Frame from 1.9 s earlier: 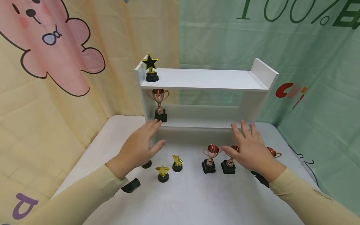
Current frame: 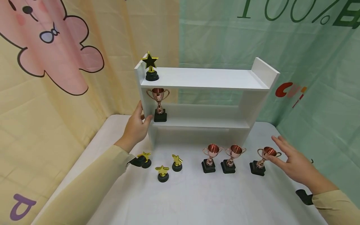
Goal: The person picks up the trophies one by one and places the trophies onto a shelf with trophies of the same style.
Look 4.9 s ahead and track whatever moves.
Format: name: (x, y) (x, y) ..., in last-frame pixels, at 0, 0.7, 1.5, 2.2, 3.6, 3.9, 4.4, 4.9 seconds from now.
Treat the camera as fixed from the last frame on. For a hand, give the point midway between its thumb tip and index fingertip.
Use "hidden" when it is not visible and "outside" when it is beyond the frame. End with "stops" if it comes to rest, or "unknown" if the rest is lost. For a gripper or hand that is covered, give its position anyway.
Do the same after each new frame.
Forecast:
left hand: (148, 106) (148, 109) (149, 112) stops
right hand: (270, 147) (267, 148) (267, 154) (265, 154) (266, 154) stops

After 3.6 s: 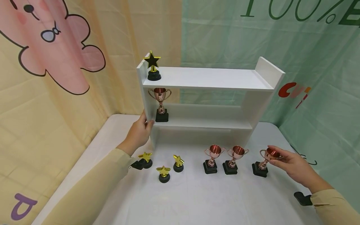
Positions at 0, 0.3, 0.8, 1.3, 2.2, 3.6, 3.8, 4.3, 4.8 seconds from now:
copper cup trophy with black base: (264, 162) (264, 162) (265, 162) (266, 160) (270, 149) (248, 130) (244, 127) (231, 123) (217, 119)
right hand: (269, 155) (269, 155) (268, 155) (270, 153) (277, 141) (254, 121) (249, 118) (234, 114) (218, 109)

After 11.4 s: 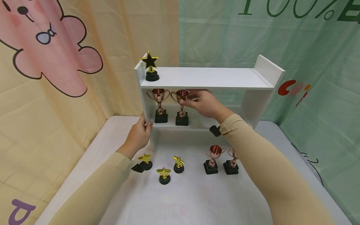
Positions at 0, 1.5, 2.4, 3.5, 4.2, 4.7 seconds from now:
right hand: (180, 95) (200, 106) (212, 122) unknown

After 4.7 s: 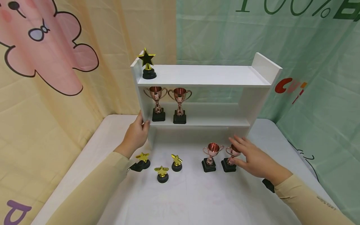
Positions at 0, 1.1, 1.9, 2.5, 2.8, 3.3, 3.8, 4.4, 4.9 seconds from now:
copper cup trophy with black base: (232, 157) (232, 158) (232, 157) (232, 158) (232, 157) (234, 153) (237, 149) (240, 141) (238, 134)
right hand: (229, 151) (231, 151) (230, 151) (231, 151) (231, 151) (235, 145) (238, 141) (241, 132) (239, 124)

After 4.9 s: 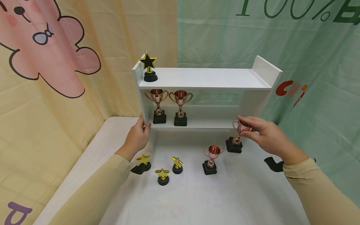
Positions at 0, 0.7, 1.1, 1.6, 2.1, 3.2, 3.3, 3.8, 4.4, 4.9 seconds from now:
copper cup trophy with black base: (238, 136) (232, 129) (228, 124) (221, 118) (215, 114) (206, 110) stops
right hand: (240, 126) (232, 118) (228, 113) (221, 107) (214, 103) (202, 98) stops

